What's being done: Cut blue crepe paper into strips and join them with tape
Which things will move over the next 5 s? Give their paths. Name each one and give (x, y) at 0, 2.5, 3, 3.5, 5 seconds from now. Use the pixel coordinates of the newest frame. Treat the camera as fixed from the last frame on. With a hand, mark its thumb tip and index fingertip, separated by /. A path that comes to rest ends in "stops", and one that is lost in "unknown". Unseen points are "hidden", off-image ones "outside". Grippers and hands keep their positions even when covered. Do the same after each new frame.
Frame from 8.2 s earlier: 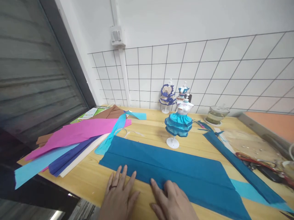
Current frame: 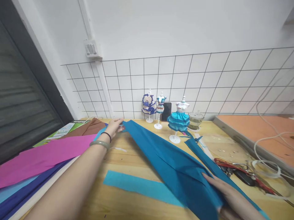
wide dark blue crepe paper sheet: (172, 164) (167, 168) (165, 164) (165, 166) (153, 153)
yellow and black scissors: hidden hidden hidden outside (149, 132)
left hand: (124, 118)/(125, 121) (195, 215)/(194, 209) (188, 207)/(184, 192) (191, 217)/(186, 200) (171, 183)/(162, 177)

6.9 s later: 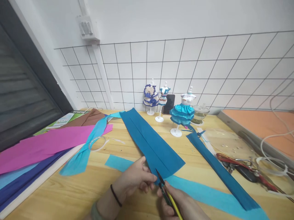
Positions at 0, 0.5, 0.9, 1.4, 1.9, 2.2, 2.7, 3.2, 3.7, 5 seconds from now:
left hand: (159, 180)/(157, 166) (160, 179)/(157, 166) (159, 179)/(158, 167) (158, 179)/(157, 167) (158, 178)/(156, 168) (158, 178)/(157, 168) (159, 178)/(157, 168) (162, 182)/(159, 173) (163, 185)/(160, 175) (166, 187)/(163, 177)
right hand: (164, 179)/(157, 195) (165, 180)/(159, 198) (163, 181)/(159, 196) (163, 179)/(159, 194) (164, 179)/(159, 195) (163, 179)/(158, 195) (164, 179)/(161, 200) (163, 177)/(158, 194) (166, 177)/(160, 196) (166, 176)/(166, 207)

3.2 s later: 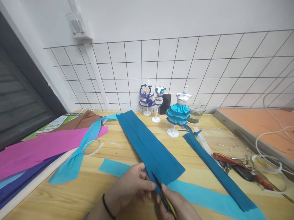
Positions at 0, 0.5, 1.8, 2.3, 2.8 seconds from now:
wide dark blue crepe paper sheet: (149, 148) (149, 148) (151, 150) (152, 150) (156, 151)
left hand: (158, 188)/(155, 177) (159, 190)/(156, 179) (162, 194)/(159, 182) (157, 178)/(158, 176) (155, 168)/(153, 168)
right hand: (160, 181)/(154, 200) (162, 181)/(157, 202) (162, 180)/(163, 215) (164, 180)/(167, 215) (161, 181)/(161, 208)

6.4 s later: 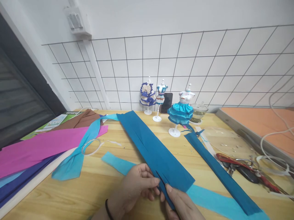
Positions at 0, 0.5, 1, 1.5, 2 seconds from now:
left hand: (162, 178)/(156, 178) (159, 174)/(152, 178) (159, 179)/(157, 185) (159, 182)/(157, 187) (160, 183)/(158, 189)

